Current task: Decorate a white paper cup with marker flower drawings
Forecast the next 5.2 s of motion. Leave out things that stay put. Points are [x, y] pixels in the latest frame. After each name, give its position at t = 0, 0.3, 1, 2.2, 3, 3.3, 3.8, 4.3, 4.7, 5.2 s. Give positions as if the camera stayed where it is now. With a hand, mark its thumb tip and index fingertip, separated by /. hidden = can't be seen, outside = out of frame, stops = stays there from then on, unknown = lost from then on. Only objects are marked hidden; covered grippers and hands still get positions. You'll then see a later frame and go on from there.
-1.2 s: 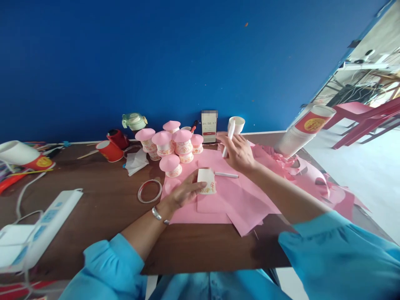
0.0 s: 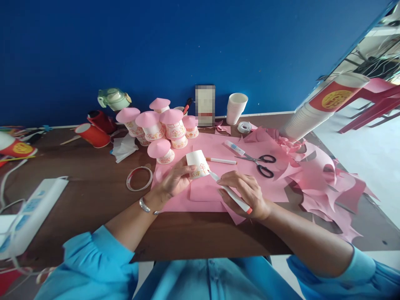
white marker with red end: [231, 193] [231, 197] [231, 200] [232, 199] [232, 183] [227, 178] [225, 180] [225, 183] [226, 180] [227, 180]
left hand: [197, 167]/[202, 158] [199, 168]/[204, 158] [203, 173]/[206, 159] [203, 174]/[206, 158] [193, 168]/[202, 154] [191, 171]/[202, 154] [196, 172]/[205, 158] [196, 160]/[207, 161] [196, 160]/[205, 162] [208, 186]/[211, 161]
right hand: [221, 188]/[217, 186] [220, 189]/[217, 191] [219, 191]/[217, 196] [221, 189]/[219, 195] [223, 180]/[217, 179] [216, 181]/[215, 178] [219, 180]/[213, 179] [218, 182]/[212, 181] [215, 181]/[214, 179] [219, 179]/[215, 178]

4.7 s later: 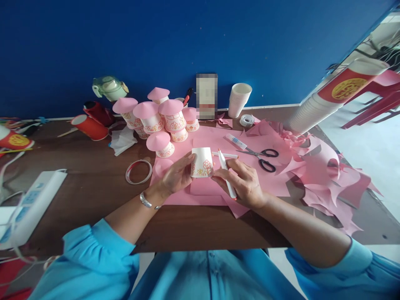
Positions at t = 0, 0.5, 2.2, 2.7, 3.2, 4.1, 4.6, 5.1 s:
white paper cup with flower drawings: [202, 163] [205, 161] [198, 154] [195, 154] [201, 159] stops
white marker with red end: [227, 174] [228, 174] [243, 175] [243, 178] [243, 181] [233, 192] [240, 187] [235, 192]
left hand: [196, 153]/[205, 155] [208, 180]/[211, 155] [203, 170]/[205, 150] [192, 169]/[203, 155] [211, 174]/[202, 154] [213, 177]/[201, 143] stops
right hand: [216, 175]/[215, 173] [220, 173]/[216, 172] [230, 171]/[228, 159] [229, 175]/[227, 163] [227, 174]/[224, 166] [215, 185]/[214, 181] [223, 178]/[221, 175] [218, 182]/[218, 182]

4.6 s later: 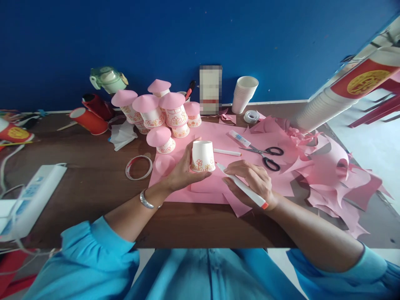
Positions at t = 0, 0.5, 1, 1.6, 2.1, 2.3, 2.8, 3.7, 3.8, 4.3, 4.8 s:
white marker with red end: [244, 187] [238, 191] [238, 191] [238, 191] [247, 182] [248, 177] [242, 192] [240, 171] [243, 166] [236, 154] [234, 152]
left hand: [214, 173]/[203, 139] [215, 175]/[204, 139] [215, 176]/[205, 140] [215, 177]/[205, 141] [212, 175]/[202, 140] [209, 174]/[201, 138] [214, 179]/[206, 143] [216, 175]/[201, 138] [216, 175]/[199, 137] [215, 179]/[200, 137] [190, 150]/[190, 141]
right hand: [225, 176]/[224, 174] [220, 181]/[220, 181] [220, 181]/[219, 180] [221, 180]/[218, 180] [228, 174]/[225, 168] [230, 171]/[229, 164] [224, 181]/[220, 181] [230, 166]/[224, 157] [234, 164]/[224, 156] [234, 161]/[222, 147] [233, 157]/[221, 146]

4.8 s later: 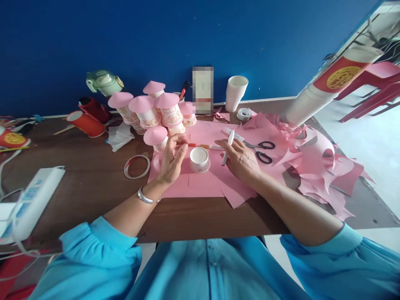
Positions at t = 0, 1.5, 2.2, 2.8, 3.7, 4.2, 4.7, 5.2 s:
white marker with red end: [228, 148] [236, 157] [236, 156] [233, 146] [231, 144] [244, 150] [239, 137] [228, 135]
red marker cap: [192, 145] [192, 145] [192, 145] [192, 145] [192, 145] [192, 145] [192, 145] [197, 136]
orange marker cap: [204, 146] [204, 146] [179, 145] hidden hidden [180, 143] hidden hidden
left hand: [185, 146]/[185, 138] [180, 153]/[182, 132] [184, 149]/[185, 145] [187, 155]/[193, 151] [189, 148]/[190, 144] [186, 144]/[185, 141] [188, 152]/[192, 150] [197, 138]/[196, 138]
right hand: [228, 153]/[215, 143] [229, 157]/[213, 149] [228, 157]/[212, 149] [226, 150]/[221, 144] [227, 150]/[219, 141] [233, 144]/[226, 139] [234, 125]/[221, 130] [221, 128]/[225, 135]

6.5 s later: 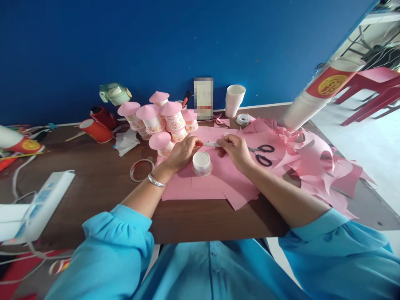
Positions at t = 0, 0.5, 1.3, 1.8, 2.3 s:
white marker with orange end: [218, 150] [218, 150] [227, 130] hidden [203, 150]
left hand: [200, 146]/[199, 145] [197, 148]/[198, 147] [185, 154]/[197, 143] [197, 151]/[202, 146] [194, 151]/[203, 152]
right hand: [214, 137]/[219, 147] [223, 137]/[220, 141] [229, 140]/[222, 136] [240, 137]/[231, 135] [235, 148]/[228, 147]

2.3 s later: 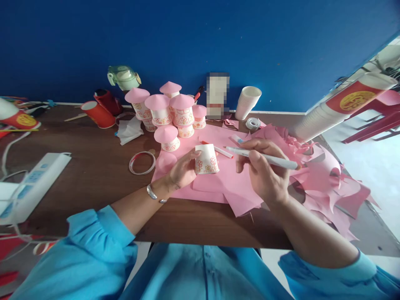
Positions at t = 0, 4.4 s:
white marker with orange end: [262, 157] [241, 192]
left hand: [201, 149]/[210, 152] [209, 155]/[216, 154]
right hand: [252, 153]/[244, 151] [224, 176]/[223, 180]

